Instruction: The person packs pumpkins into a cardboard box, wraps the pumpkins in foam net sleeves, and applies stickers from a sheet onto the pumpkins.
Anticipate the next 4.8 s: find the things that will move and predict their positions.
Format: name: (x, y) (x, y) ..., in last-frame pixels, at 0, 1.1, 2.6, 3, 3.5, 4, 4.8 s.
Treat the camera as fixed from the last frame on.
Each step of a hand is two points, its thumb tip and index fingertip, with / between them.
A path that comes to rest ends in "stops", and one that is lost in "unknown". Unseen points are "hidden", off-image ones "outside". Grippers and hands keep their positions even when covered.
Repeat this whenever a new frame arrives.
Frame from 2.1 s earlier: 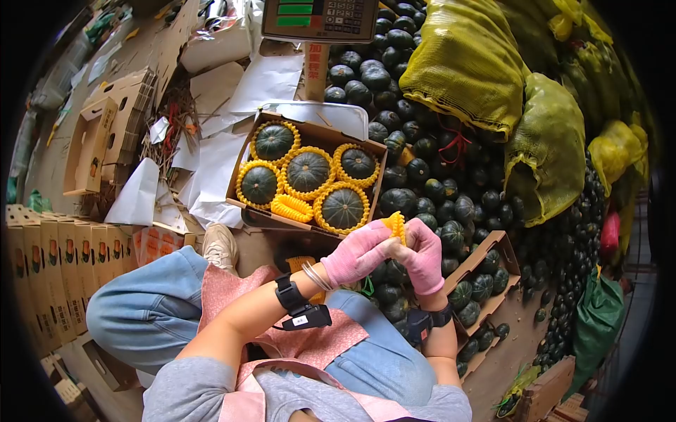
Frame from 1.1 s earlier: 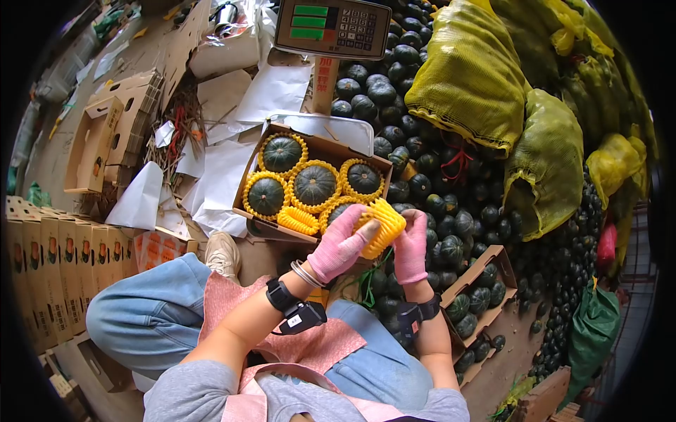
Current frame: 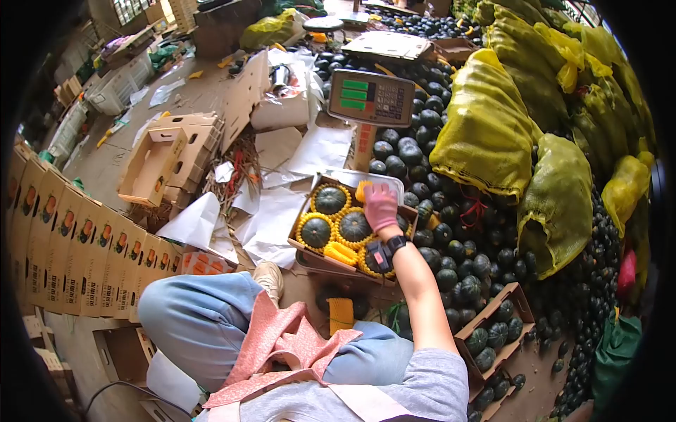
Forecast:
white backing paper: (193, 223) (193, 223) (195, 222) (232, 229) (248, 217) stops
sheet of orange stickers: (206, 263) (206, 263) (206, 263) (206, 263) (206, 263) (204, 284) (180, 245)

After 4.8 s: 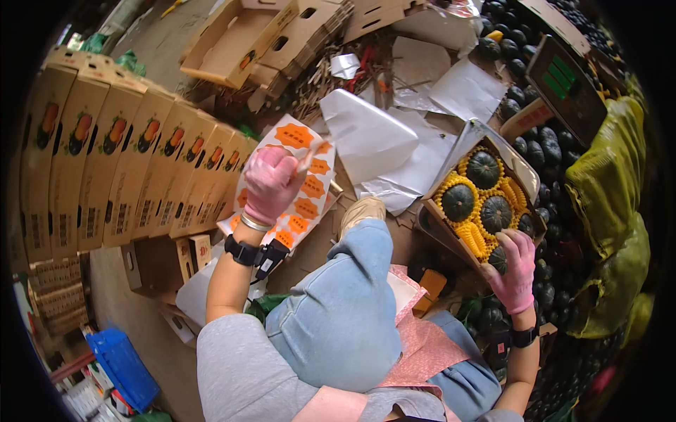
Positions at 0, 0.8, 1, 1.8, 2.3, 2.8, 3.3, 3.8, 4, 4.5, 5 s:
sheet of orange stickers: (290, 181) (543, 283) (562, 289) (545, 262) (516, 252) (500, 247) (504, 263) (493, 268) (492, 269) (508, 241) (496, 253)
orange sticker: hidden (495, 228) (512, 251) (490, 247) (486, 256) (482, 265) (510, 216) (494, 211) stops
orange sticker: hidden hidden hidden hidden hidden hidden hidden hidden hidden (494, 250) (500, 266)
left hand: (306, 166)/(295, 168) (479, 273)/(492, 257) (504, 275)/(534, 225) (502, 239)/(498, 237) (488, 243)/(482, 247) (466, 233)/(459, 236) (466, 252)/(459, 249) (455, 269)/(447, 265) (454, 270)/(445, 266) (473, 211)/(469, 211) (476, 250)/(485, 234)
right hand: (481, 265)/(501, 233) (504, 273)/(512, 263) (508, 288)/(514, 285) (502, 260)/(516, 236) (498, 259)/(507, 243) (506, 258)/(505, 251) (524, 213)/(532, 192) (500, 208)/(515, 189) (492, 210)/(503, 197) (499, 258)/(501, 235) (501, 273)/(502, 260)

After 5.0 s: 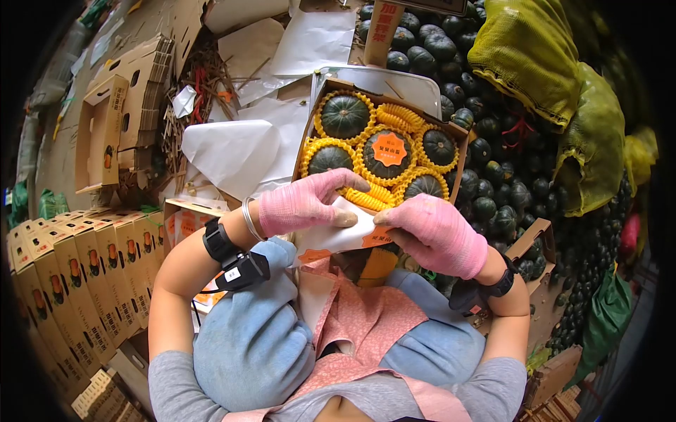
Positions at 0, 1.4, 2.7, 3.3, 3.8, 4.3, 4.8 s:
sheet of orange stickers: (340, 234) (344, 218) (334, 220) (344, 246) (341, 239) (331, 210) (354, 209)
orange sticker: (378, 234) (346, 113) stops
left hand: (352, 222)/(365, 192) (321, 182)/(317, 177) (313, 183)/(308, 190) (306, 220)/(299, 218) (314, 216)/(315, 211) (309, 162)/(306, 174) (308, 150)/(304, 137)
right hand: (395, 234)/(383, 222) (360, 99)/(359, 84) (400, 254)/(394, 248) (332, 154)/(326, 133) (365, 155)/(366, 119) (395, 249)/(375, 218) (408, 246)/(401, 216)

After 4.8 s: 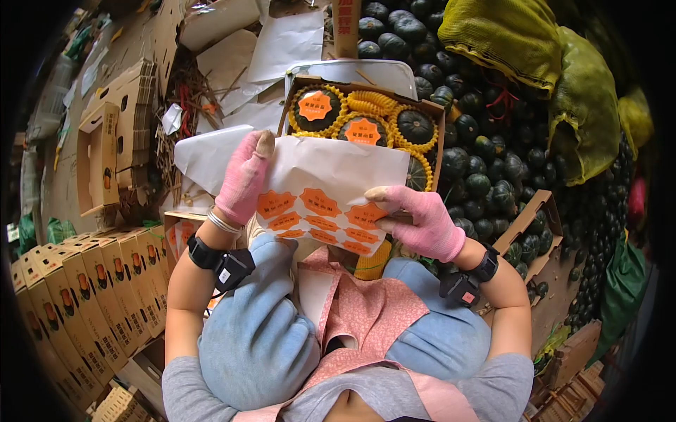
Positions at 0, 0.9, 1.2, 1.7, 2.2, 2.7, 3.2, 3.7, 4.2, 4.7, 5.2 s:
sheet of orange stickers: (327, 196) (334, 217) (326, 232) (325, 224) (319, 221) (305, 221) (188, 257) stops
orange sticker: (367, 215) (378, 209) (421, 126) stops
orange sticker: (319, 203) (332, 197) (317, 209) (334, 209) (326, 203) (307, 222) (415, 177) (410, 176) stops
left hand: (274, 144)/(274, 134) (278, 171)/(289, 186) (283, 174)/(286, 183) (293, 200)/(298, 191) (287, 196)/(292, 191) (264, 173)/(273, 179) (148, 238)/(145, 239) (227, 165)/(215, 135) (380, 194)/(387, 144) (321, 209)/(331, 155) (118, 201)/(103, 201)
right hand: (385, 226)/(372, 196) (408, 216)/(397, 210) (434, 124)/(437, 102) (419, 116)/(430, 102) (359, 178)/(368, 153) (339, 226)/(328, 217) (419, 176)/(427, 152) (408, 180)/(417, 161) (388, 113)/(392, 92) (386, 112)/(379, 97) (496, 151)/(495, 126)

